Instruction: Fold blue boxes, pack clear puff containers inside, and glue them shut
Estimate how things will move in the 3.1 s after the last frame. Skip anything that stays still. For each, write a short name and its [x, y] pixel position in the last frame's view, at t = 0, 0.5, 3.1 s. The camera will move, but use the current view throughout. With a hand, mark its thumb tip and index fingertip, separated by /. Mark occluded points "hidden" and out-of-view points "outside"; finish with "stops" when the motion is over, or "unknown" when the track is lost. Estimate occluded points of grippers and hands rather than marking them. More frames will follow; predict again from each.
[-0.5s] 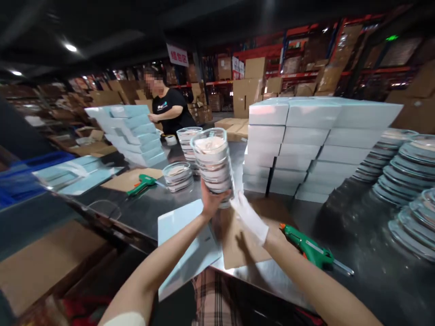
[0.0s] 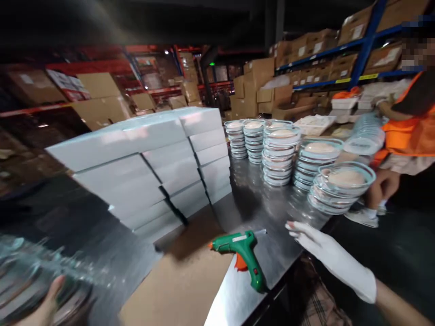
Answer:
stack of clear puff containers: [53, 258] [4, 287] [4, 287]
right hand: [294, 240]/[286, 227] [305, 245]/[298, 229] [296, 217]/[294, 221]

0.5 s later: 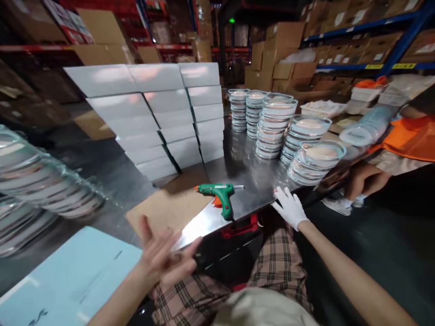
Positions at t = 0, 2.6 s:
left hand: [187, 240]/[189, 261] [218, 180]/[193, 166]
right hand: [274, 202]/[272, 191] [269, 174]/[268, 180]

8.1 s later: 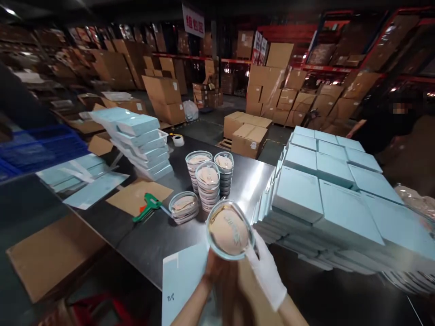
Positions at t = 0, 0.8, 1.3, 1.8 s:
stack of clear puff containers: [229, 232] [233, 192] [229, 186] [223, 178]
right hand: [246, 244]/[248, 227] [236, 181]/[239, 183] unknown

